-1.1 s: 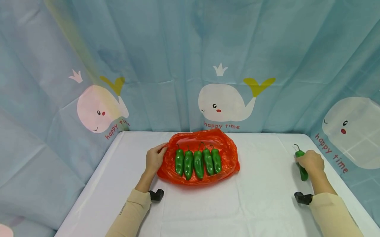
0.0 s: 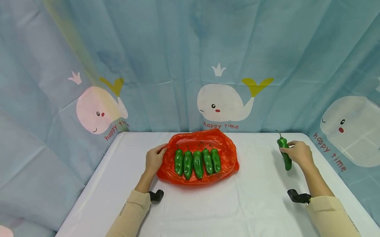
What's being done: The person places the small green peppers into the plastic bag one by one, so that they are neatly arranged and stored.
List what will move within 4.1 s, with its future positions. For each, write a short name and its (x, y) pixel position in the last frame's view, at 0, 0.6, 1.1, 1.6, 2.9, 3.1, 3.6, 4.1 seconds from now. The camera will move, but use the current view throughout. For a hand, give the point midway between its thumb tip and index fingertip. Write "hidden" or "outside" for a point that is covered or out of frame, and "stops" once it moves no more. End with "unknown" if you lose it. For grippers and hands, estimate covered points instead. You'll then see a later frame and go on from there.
small green pepper: (285, 153) (278, 147) (270, 143) (262, 139) (238, 139) (236, 140) (229, 144) (224, 147)
right hand: (285, 149) (276, 142) (268, 136) (260, 133) (234, 134) (232, 134) (224, 138) (218, 142)

